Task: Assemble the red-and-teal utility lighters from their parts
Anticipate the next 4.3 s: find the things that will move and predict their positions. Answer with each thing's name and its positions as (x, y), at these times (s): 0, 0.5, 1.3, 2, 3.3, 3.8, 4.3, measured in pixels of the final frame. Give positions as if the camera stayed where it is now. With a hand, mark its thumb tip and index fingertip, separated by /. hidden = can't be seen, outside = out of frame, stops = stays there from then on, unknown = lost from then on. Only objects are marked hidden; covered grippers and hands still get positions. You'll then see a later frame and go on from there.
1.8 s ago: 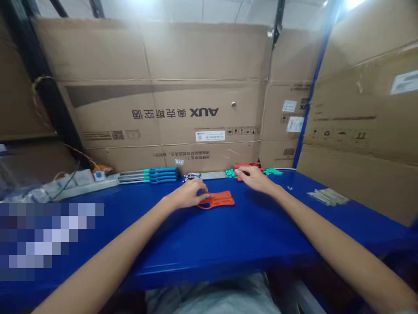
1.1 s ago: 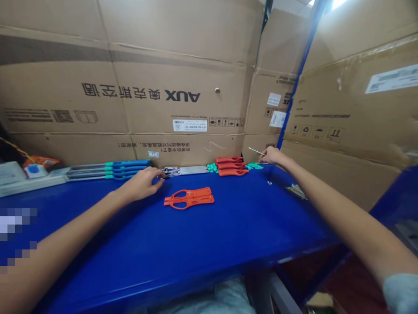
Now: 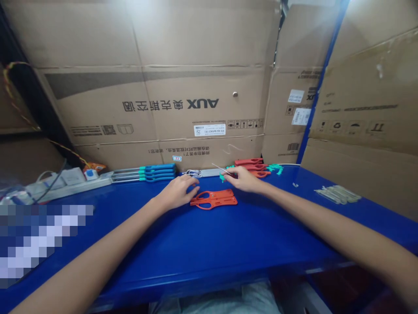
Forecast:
teal lighter trigger: (222, 178) (215, 187) (213, 191) (210, 198) (210, 201) stops
white-sleeved igniter wire: (221, 169) (218, 194) (218, 205) (214, 210) stops
left hand: (198, 187)/(199, 185) (212, 192)/(212, 192) (208, 192)/(210, 193) (204, 197)/(206, 200) (200, 199)/(203, 203) stops
right hand: (224, 175)/(222, 181) (221, 192)/(214, 188) (221, 196)/(214, 195) (225, 198)/(218, 203) (226, 200)/(221, 206) (225, 201)/(215, 204) (224, 201)/(215, 204)

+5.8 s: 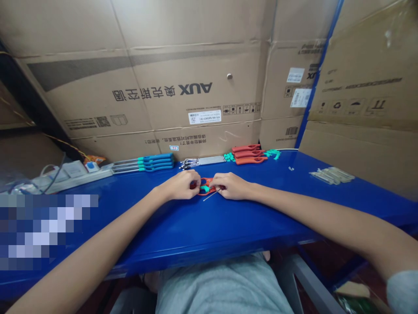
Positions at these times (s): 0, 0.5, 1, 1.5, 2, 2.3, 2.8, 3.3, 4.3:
white-sleeved igniter wire: (210, 196) (211, 195) (219, 184) (219, 184) (219, 184) (220, 183) (215, 179) (213, 176) hidden
metal lighter nozzle tube with wires: hidden hidden (201, 163) (202, 166) (204, 167) (202, 164) (202, 166) (209, 171) (210, 178)
left hand: (195, 188)/(198, 191) (195, 188)/(197, 190) (182, 175)/(184, 168) (186, 175)/(184, 175) (186, 173)/(188, 172) (187, 166)/(189, 165) (191, 160)/(192, 160) (205, 170)/(206, 168) (210, 180)/(214, 173)
right hand: (221, 189)/(211, 191) (221, 189)/(209, 191) (222, 180)/(212, 181) (222, 181)/(213, 182) (222, 181)/(214, 182) (222, 180)/(215, 182) (221, 175)/(212, 168) (219, 174)/(213, 173) (215, 176)/(206, 173)

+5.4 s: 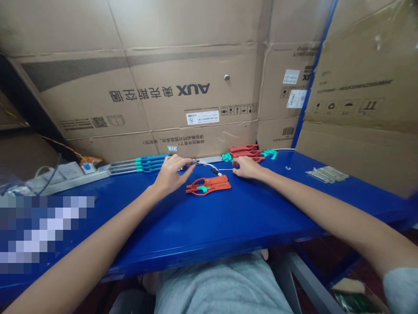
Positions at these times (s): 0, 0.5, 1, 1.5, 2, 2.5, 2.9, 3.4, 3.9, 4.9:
metal lighter nozzle tube with wires: (198, 163) (197, 163) (194, 160) (189, 166) (189, 168) (194, 175) (196, 181) (192, 185) stops
left hand: (193, 165)/(193, 164) (196, 167)/(196, 167) (195, 165)/(192, 167) (192, 168)/(192, 168) (191, 172)/(192, 169) (196, 179)/(197, 175) (192, 186)/(192, 188) (187, 191)/(188, 192) stops
right hand: (234, 170)/(233, 167) (216, 175)/(210, 167) (217, 175)/(211, 166) (219, 168)/(222, 168) (223, 167)/(221, 168) (216, 173)/(214, 173) (215, 179)/(211, 178) (214, 184)/(210, 184) (217, 186)/(212, 186) (219, 188)/(215, 189)

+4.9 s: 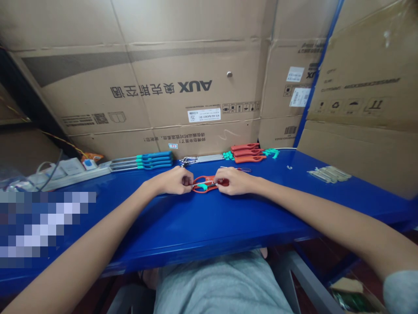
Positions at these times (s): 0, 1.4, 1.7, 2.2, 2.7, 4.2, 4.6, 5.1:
left hand: (191, 188)/(191, 190) (205, 187)/(202, 187) (205, 187)/(203, 186) (204, 187)/(204, 185) (204, 187)/(205, 184) (204, 186)/(206, 185) (205, 187)/(207, 186) (206, 188)/(206, 190)

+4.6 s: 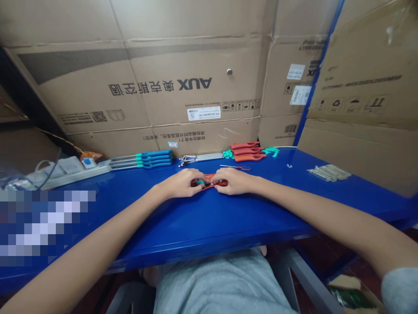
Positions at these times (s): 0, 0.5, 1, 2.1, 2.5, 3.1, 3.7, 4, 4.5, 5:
metal lighter nozzle tube with wires: (195, 183) (195, 183) (196, 184) (193, 184) (194, 184) (196, 184) (175, 189) (178, 188) (189, 185) (189, 185)
left hand: (204, 186)/(206, 185) (206, 187)/(206, 188) (203, 191)/(204, 189) (202, 191)/(200, 184) (203, 191)/(202, 185) (208, 194)/(206, 187) (194, 186)/(192, 187) (192, 187)/(191, 188) (192, 185)/(191, 186) (190, 184)/(191, 186)
right hand: (218, 187)/(216, 189) (218, 186)/(210, 187) (218, 187)/(212, 189) (218, 187)/(217, 189) (217, 187)/(209, 185) stops

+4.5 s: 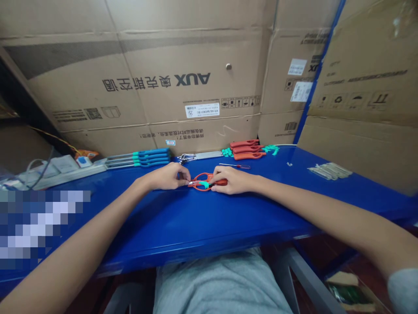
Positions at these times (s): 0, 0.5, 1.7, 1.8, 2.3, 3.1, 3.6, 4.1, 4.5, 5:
left hand: (190, 184)/(189, 185) (189, 183)/(189, 185) (189, 187)/(191, 186) (189, 187)/(190, 188) (193, 186)/(190, 188) (195, 186)/(195, 184) (195, 188)/(195, 187) (195, 187)/(198, 185) (195, 187)/(198, 186) (196, 186)/(201, 182)

